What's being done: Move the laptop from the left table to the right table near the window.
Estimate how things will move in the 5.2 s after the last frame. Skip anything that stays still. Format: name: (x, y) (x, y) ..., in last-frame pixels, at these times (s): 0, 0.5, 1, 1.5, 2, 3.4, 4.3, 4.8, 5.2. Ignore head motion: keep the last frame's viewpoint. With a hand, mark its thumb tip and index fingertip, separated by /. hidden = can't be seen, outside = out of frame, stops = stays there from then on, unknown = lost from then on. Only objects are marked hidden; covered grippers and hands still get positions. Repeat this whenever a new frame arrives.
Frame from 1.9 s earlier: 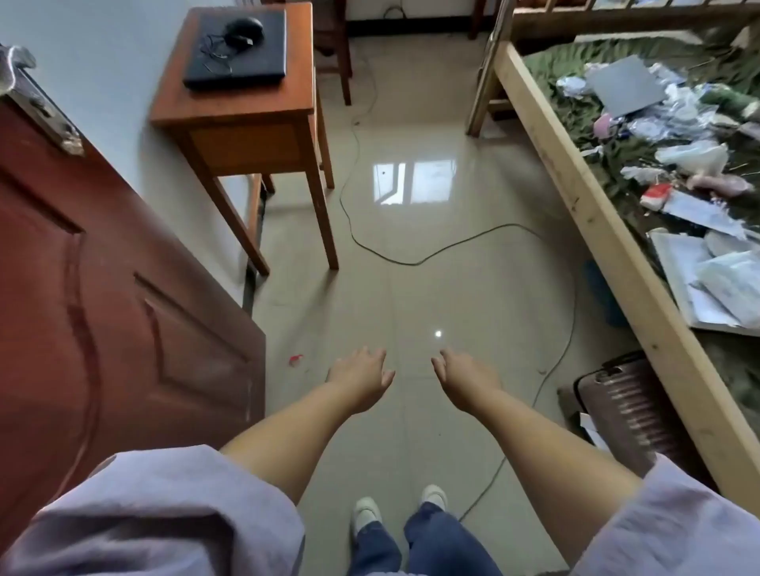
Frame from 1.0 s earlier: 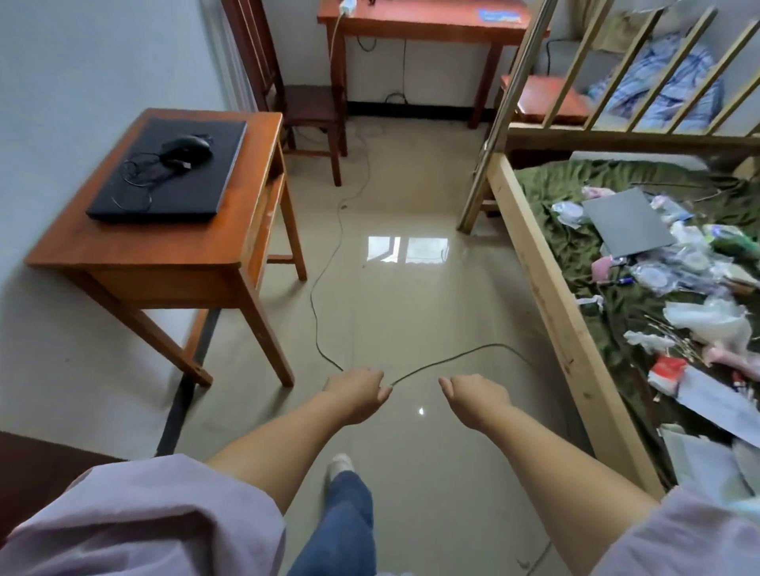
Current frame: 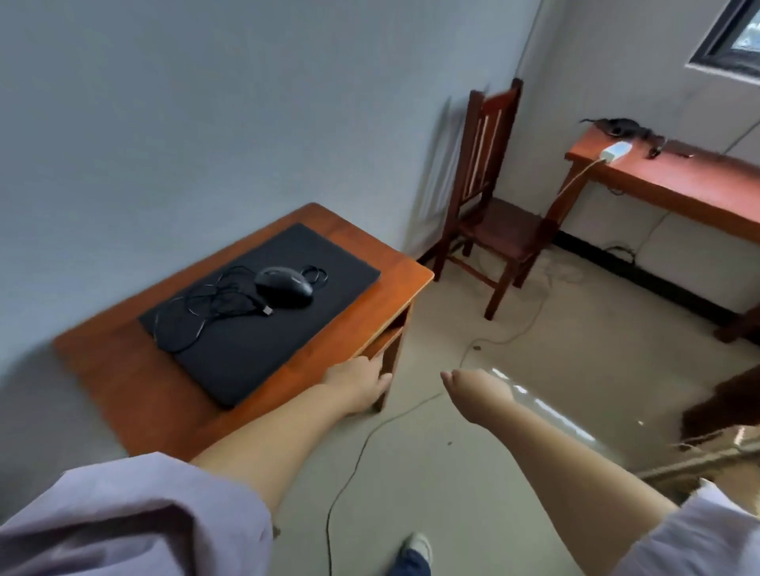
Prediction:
black laptop: (261, 309) (261, 309) (281, 306) (280, 313) (321, 284) (688, 298) outside outside outside
black wired mouse: (284, 285) (284, 285) (284, 285) (287, 294) (330, 268) (707, 296) outside outside outside
left hand: (388, 369)/(377, 371) (250, 323)/(242, 344) (160, 331)/(137, 357) (154, 341)/(159, 372) (208, 264)/(213, 298) (633, 230)/(607, 243) (721, 184)/(699, 199) (722, 167)/(705, 180) (716, 165)/(698, 177)
right hand: (462, 380)/(448, 369) (366, 280)/(368, 294) (335, 246)/(343, 249) (334, 241)/(345, 257) (389, 227)/(388, 254) outside outside outside outside

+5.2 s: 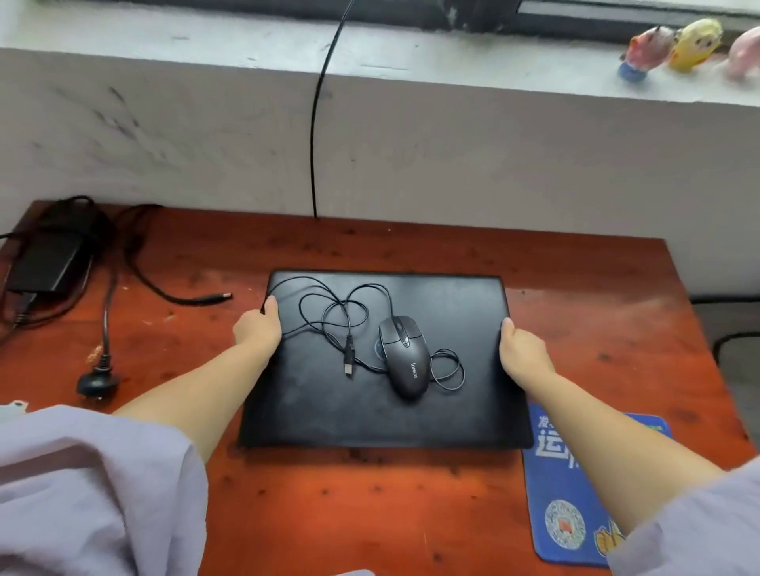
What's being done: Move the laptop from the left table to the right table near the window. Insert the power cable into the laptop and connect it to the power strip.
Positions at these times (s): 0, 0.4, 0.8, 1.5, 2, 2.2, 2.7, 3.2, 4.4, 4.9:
black laptop: (387, 357) (385, 350) (385, 352) (383, 348) (383, 348) (383, 348) (379, 347) (369, 346) (355, 339) (349, 339)
black wired mouse: (405, 356) (402, 349) (403, 338) stops
black charger cable with barrel connector: (216, 298) (216, 298) (216, 298) (216, 298) (216, 297) (219, 300) (235, 288) (246, 269) (252, 264) (254, 286)
left hand: (268, 298)/(260, 325) (268, 294)/(256, 311) (263, 314)/(257, 314) (234, 355)/(237, 338) (203, 307)/(216, 291) (203, 298)/(215, 290) (224, 289)/(233, 282) (236, 267)/(249, 260) (250, 262)/(260, 259) (257, 287)/(257, 283)
right hand: (508, 322)/(508, 351) (503, 315)/(505, 338) (501, 316)/(507, 340) (381, 282)/(379, 266) (271, 263)/(284, 255) (254, 273)/(285, 259) (264, 256)/(287, 276) (273, 234)/(290, 261) (275, 227)/(291, 255) (269, 268)/(281, 280)

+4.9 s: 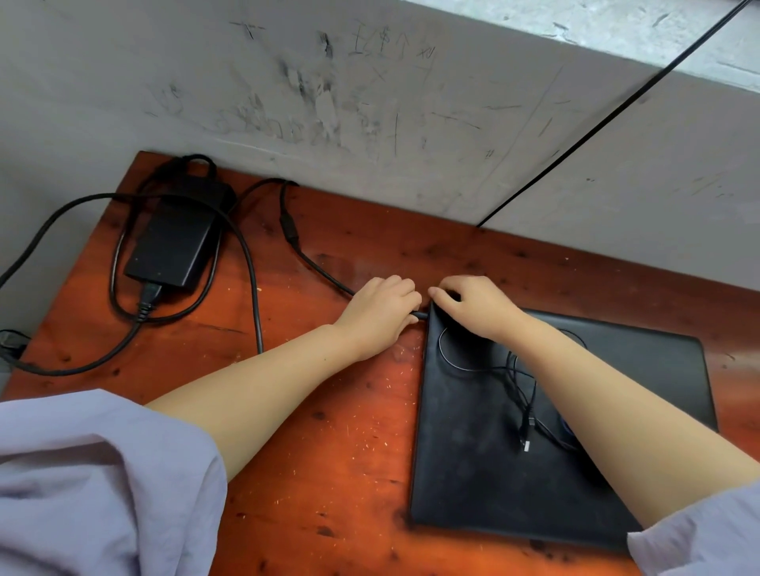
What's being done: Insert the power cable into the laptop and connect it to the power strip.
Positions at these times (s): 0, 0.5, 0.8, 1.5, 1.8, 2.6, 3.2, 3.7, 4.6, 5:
black power cord with mains plug: hidden hidden hidden (181, 440) (77, 476) (62, 496) (74, 486) (72, 488) (68, 487) (82, 476)
left hand: (417, 313)/(412, 305) (409, 321)/(410, 300) (340, 370)/(347, 343) (137, 497)/(85, 450) (136, 496)/(92, 457) stops
right hand: (430, 290)/(445, 309) (443, 302)/(442, 291) (390, 313)/(383, 307) (188, 411)/(203, 414) (108, 445)/(99, 446) (78, 466)/(76, 461) (77, 474)/(99, 449) (70, 474)/(95, 449) (58, 474)/(83, 456) (66, 467)/(91, 444)

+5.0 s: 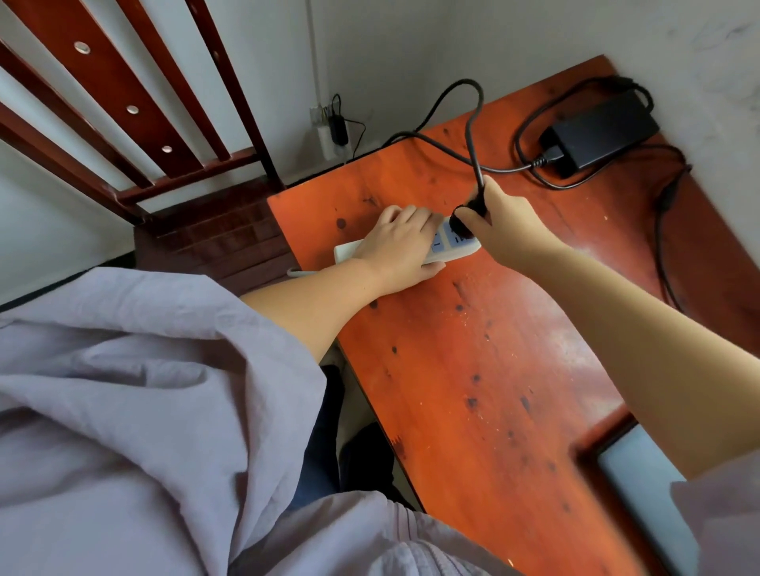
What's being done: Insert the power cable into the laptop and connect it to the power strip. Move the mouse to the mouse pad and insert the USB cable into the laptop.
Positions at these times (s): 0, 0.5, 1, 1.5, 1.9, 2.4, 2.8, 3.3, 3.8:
left hand: (441, 259)/(436, 213) (442, 259)/(439, 215) (456, 286)/(464, 255) (636, 442)/(665, 422) (738, 523)/(751, 491) outside outside outside outside
right hand: (459, 207)/(471, 209) (454, 227)/(471, 225) (568, 294)/(578, 275) (743, 544)/(727, 522) outside outside outside outside outside

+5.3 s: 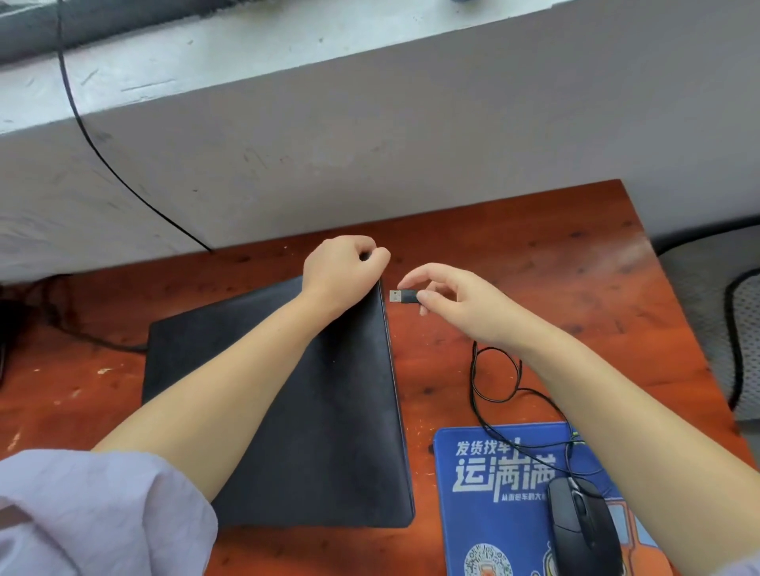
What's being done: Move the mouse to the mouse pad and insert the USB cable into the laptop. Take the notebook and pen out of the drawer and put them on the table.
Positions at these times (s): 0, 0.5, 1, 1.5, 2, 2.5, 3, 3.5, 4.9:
left hand: (374, 250)/(360, 271) (374, 251)/(361, 272) (374, 249)/(361, 271) (376, 252)/(364, 274) (384, 256)/(373, 276) (401, 279)/(396, 292) (367, 295)/(359, 282) (410, 426)/(418, 409) outside
right hand: (417, 292)/(398, 286) (402, 298)/(388, 287) (403, 300)/(390, 288) (401, 309)/(390, 293) (400, 308)/(407, 300) (425, 317)/(413, 308) (439, 312)/(433, 278) (565, 512)/(571, 468) outside

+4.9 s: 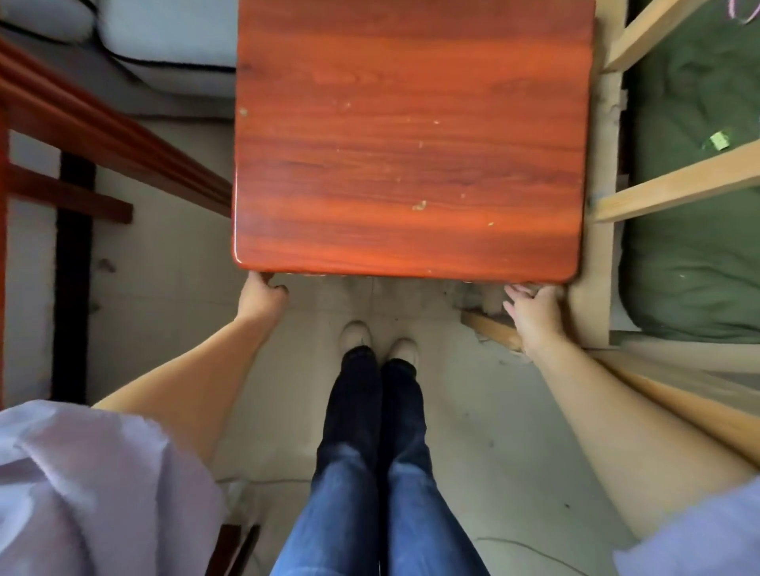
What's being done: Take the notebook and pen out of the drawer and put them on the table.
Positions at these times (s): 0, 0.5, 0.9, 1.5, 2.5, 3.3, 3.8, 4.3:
wooden drawer with red front: (398, 278) (398, 326) (395, 325) (395, 325) (395, 325) (401, 308) (404, 306) (401, 275)
grey ring-bound notebook: hidden (393, 294) (393, 294) (390, 295) (388, 410) (416, 386) (406, 374) (391, 326)
black pen: hidden (378, 311) (378, 311) (378, 323) (525, 341) (486, 352) (484, 340) (460, 295)
left hand: (276, 294)/(273, 264) (290, 350)/(282, 324) (320, 324)/(315, 290) (340, 280)/(337, 276) (345, 411)/(338, 403) (369, 382)/(391, 371) (353, 360)/(381, 351) (336, 306)/(364, 303)
right hand: (511, 300)/(515, 283) (496, 342)/(516, 329) (463, 320)/(463, 294) (397, 318)/(396, 321) (509, 359)/(491, 365) (462, 356)/(459, 339) (460, 330)/(453, 328) (441, 289)/(437, 284)

